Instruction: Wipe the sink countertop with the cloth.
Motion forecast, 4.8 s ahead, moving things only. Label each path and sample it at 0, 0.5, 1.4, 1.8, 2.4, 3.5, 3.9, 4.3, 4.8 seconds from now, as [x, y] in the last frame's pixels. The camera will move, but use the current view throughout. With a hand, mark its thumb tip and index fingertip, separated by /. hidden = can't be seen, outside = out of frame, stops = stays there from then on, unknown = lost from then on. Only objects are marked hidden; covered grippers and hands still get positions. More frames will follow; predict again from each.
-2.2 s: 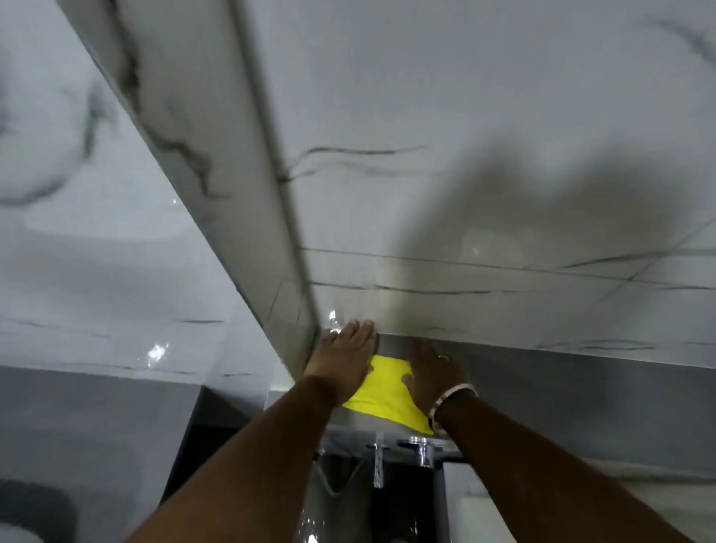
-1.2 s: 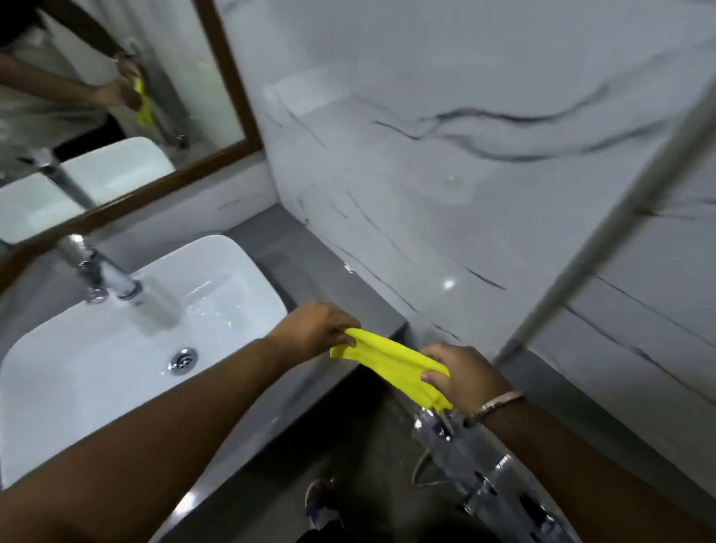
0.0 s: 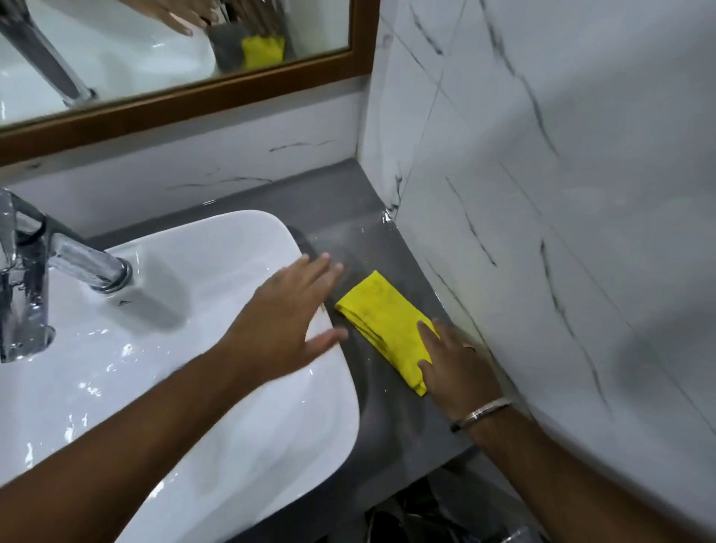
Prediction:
yellow cloth: [394, 328] [408, 307] [390, 310] [402, 293] [384, 264] [391, 310] [418, 342] [456, 395] [445, 415]
left hand: [348, 329]/[339, 267] [361, 426]/[353, 303] [360, 428]/[379, 301] [362, 425]/[358, 287] [359, 412]/[328, 275] [363, 413]/[344, 277] [360, 408]/[342, 277] [360, 412]/[342, 280] [300, 471]/[261, 381]
right hand: [422, 367]/[422, 325] [398, 306]/[400, 278] [370, 332]/[366, 294] [381, 296]/[387, 264] [367, 262]/[366, 237] [366, 330]/[370, 296] [394, 337]/[400, 307] [438, 393]/[435, 359] [429, 416]/[433, 379]

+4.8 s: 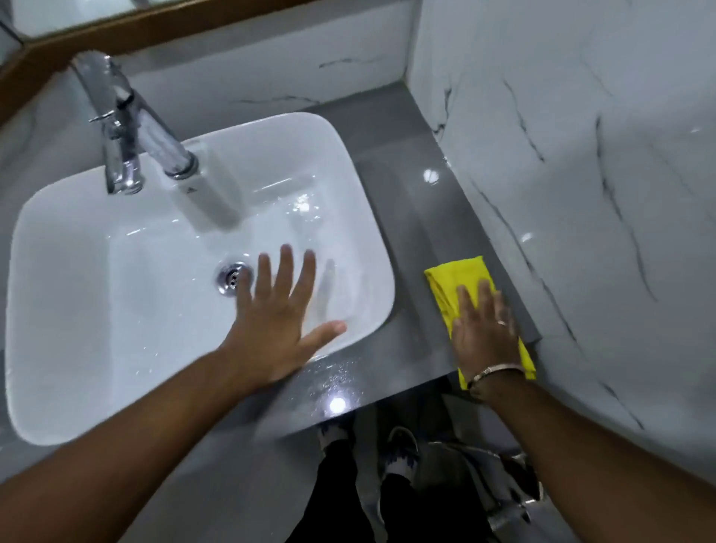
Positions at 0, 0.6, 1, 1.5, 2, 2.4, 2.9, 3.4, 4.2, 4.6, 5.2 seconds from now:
yellow cloth: [478, 319] [381, 374] [394, 362] [313, 396] [269, 414] [282, 403] [219, 448] [233, 432] [44, 467] [89, 406] [26, 435]
left hand: [343, 320]/[312, 252] [161, 380]/[136, 322] [154, 379]/[118, 320] [153, 384]/[126, 321] [150, 382]/[128, 323] [150, 383]/[128, 323] [150, 382]/[127, 323] [266, 464]/[252, 423] [62, 470]/[53, 431] [104, 416]/[107, 367] [47, 427]/[20, 403]
right hand: [462, 320]/[469, 290] [361, 390]/[359, 347] [391, 370]/[391, 326] [325, 399]/[325, 362] [278, 444]/[259, 388] [285, 414]/[281, 376] [275, 352]/[296, 291] [281, 334]/[301, 283] [78, 401]/[103, 343] [83, 400]/[102, 344] [84, 403]/[102, 347]

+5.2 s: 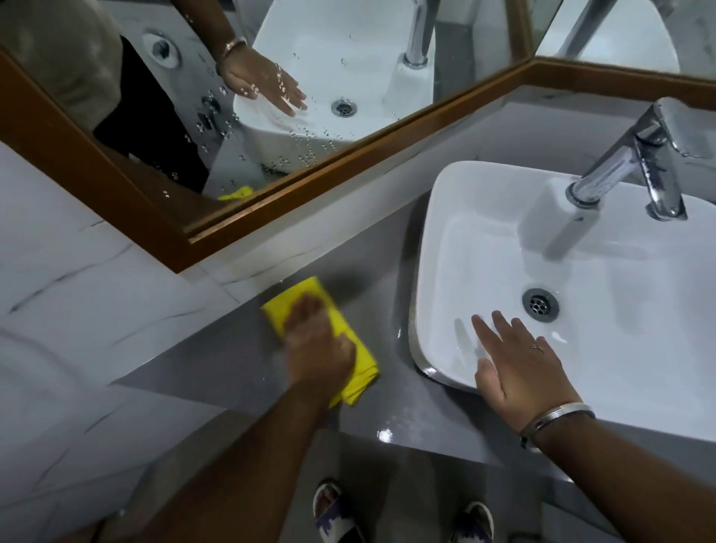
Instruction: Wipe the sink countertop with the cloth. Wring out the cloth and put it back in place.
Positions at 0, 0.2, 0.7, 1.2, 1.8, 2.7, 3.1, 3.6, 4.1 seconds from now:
yellow cloth: [320, 341] [289, 396] [275, 401] [308, 388] [421, 408] [346, 406] [352, 443] outside [628, 306]
left hand: [340, 345]/[316, 310] [313, 403]/[292, 363] [317, 389]/[283, 372] [336, 378]/[294, 362] [429, 385]/[387, 359] [301, 458]/[306, 407] [285, 413]/[296, 391] [632, 393]/[656, 349] [645, 338]/[633, 342]
right hand: [487, 362]/[478, 316] [486, 361]/[478, 316] [487, 362]/[479, 315] [484, 362]/[478, 318] [487, 363]/[480, 315] [376, 455]/[370, 379] [374, 469]/[365, 447] outside/[697, 499] [634, 292]/[630, 285]

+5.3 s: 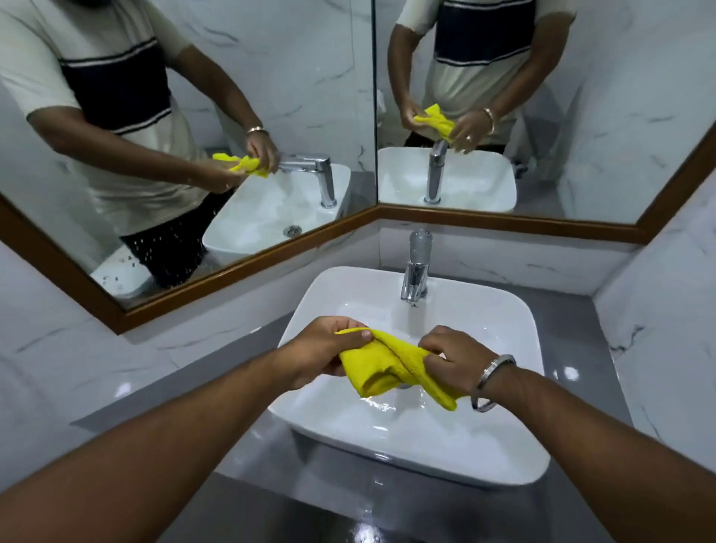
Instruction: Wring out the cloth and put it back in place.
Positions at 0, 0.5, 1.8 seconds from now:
yellow cloth: [394, 364] [360, 357] outside
left hand: [371, 332]/[374, 335] [354, 333]/[357, 333] outside
right hand: [424, 356]/[414, 357] [391, 361]/[395, 354] unknown

